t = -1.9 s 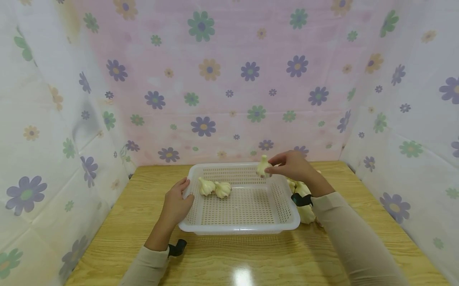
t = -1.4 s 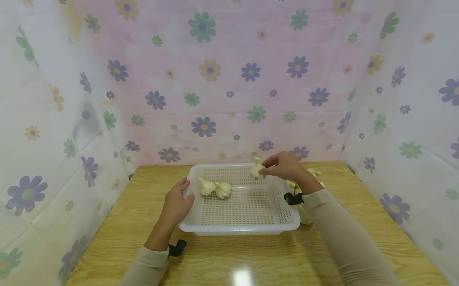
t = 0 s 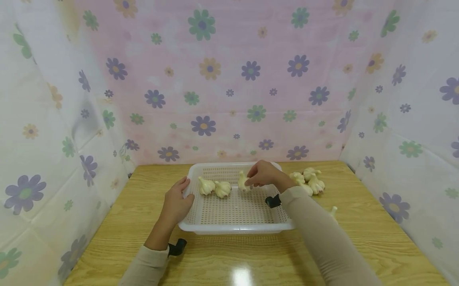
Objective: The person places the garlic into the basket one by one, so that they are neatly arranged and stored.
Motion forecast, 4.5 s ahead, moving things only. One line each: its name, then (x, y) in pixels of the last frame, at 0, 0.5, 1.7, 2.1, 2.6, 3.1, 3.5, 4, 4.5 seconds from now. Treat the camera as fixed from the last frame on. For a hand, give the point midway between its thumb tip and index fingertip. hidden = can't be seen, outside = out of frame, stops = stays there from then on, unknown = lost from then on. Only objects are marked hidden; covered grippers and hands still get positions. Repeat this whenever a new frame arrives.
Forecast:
right hand: (251, 181) (248, 185) (245, 185) (246, 182) (253, 175) (265, 174) (281, 174) (307, 177) (334, 183)

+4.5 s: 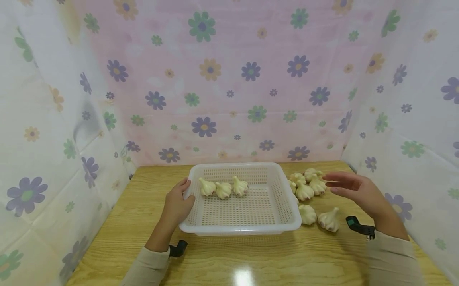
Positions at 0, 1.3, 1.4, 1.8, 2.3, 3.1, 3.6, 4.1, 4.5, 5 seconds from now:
white garlic bulb: (329, 220) (329, 217) (329, 215) (329, 209) (329, 208) (329, 207) (332, 199) (332, 191) (329, 186) (310, 175)
right hand: (335, 183) (339, 209) (339, 207) (339, 201) (336, 206) (336, 206) (340, 197) (341, 189) (337, 184) (319, 173)

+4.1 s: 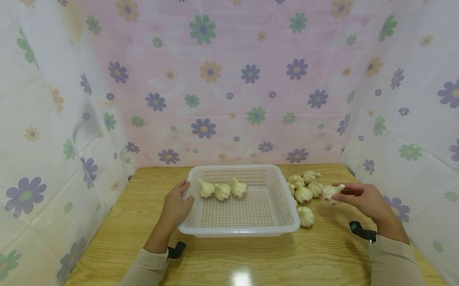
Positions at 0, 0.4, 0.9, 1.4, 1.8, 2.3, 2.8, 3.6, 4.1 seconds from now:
white garlic bulb: (331, 193) (327, 187) (308, 177) (288, 169) (273, 169) (262, 171) (255, 178) (255, 186) (254, 189)
right hand: (340, 191) (336, 186) (317, 175) (296, 165) (279, 165) (266, 168) (260, 174) (258, 182) (258, 185)

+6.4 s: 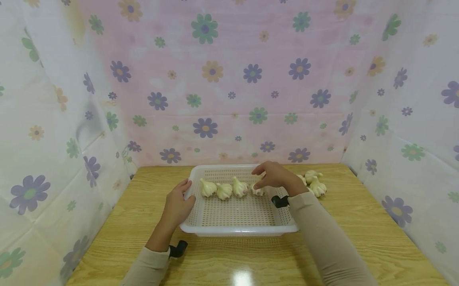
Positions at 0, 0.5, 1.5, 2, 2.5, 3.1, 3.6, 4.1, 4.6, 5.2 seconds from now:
white garlic bulb: hidden (307, 217) (307, 217) (307, 217) (307, 217) (307, 217) (307, 216) (308, 215) (309, 210) (309, 203)
right hand: (257, 181) (262, 174) (305, 182) (313, 195) (314, 205) (311, 211) (310, 213) (312, 212) (314, 208) (315, 201)

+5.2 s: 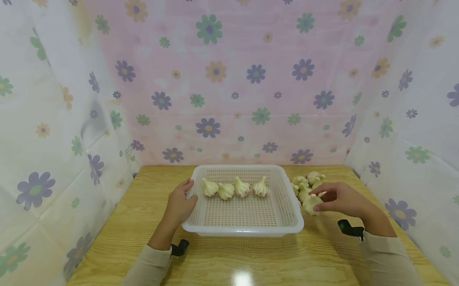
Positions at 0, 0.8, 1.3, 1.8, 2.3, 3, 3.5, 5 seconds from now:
white garlic bulb: (311, 204) (296, 187) (271, 186) (253, 194) (239, 196) (222, 202) (213, 202) (206, 206)
right hand: (318, 202) (301, 183) (276, 183) (259, 192) (241, 193) (225, 199) (218, 199) (216, 204)

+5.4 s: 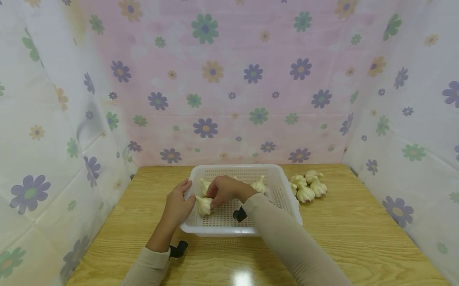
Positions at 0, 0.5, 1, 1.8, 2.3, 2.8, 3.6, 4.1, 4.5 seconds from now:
right hand: (214, 205) (214, 200) (219, 188) (255, 179) (287, 176) (311, 180) (310, 189) (309, 192) (310, 194)

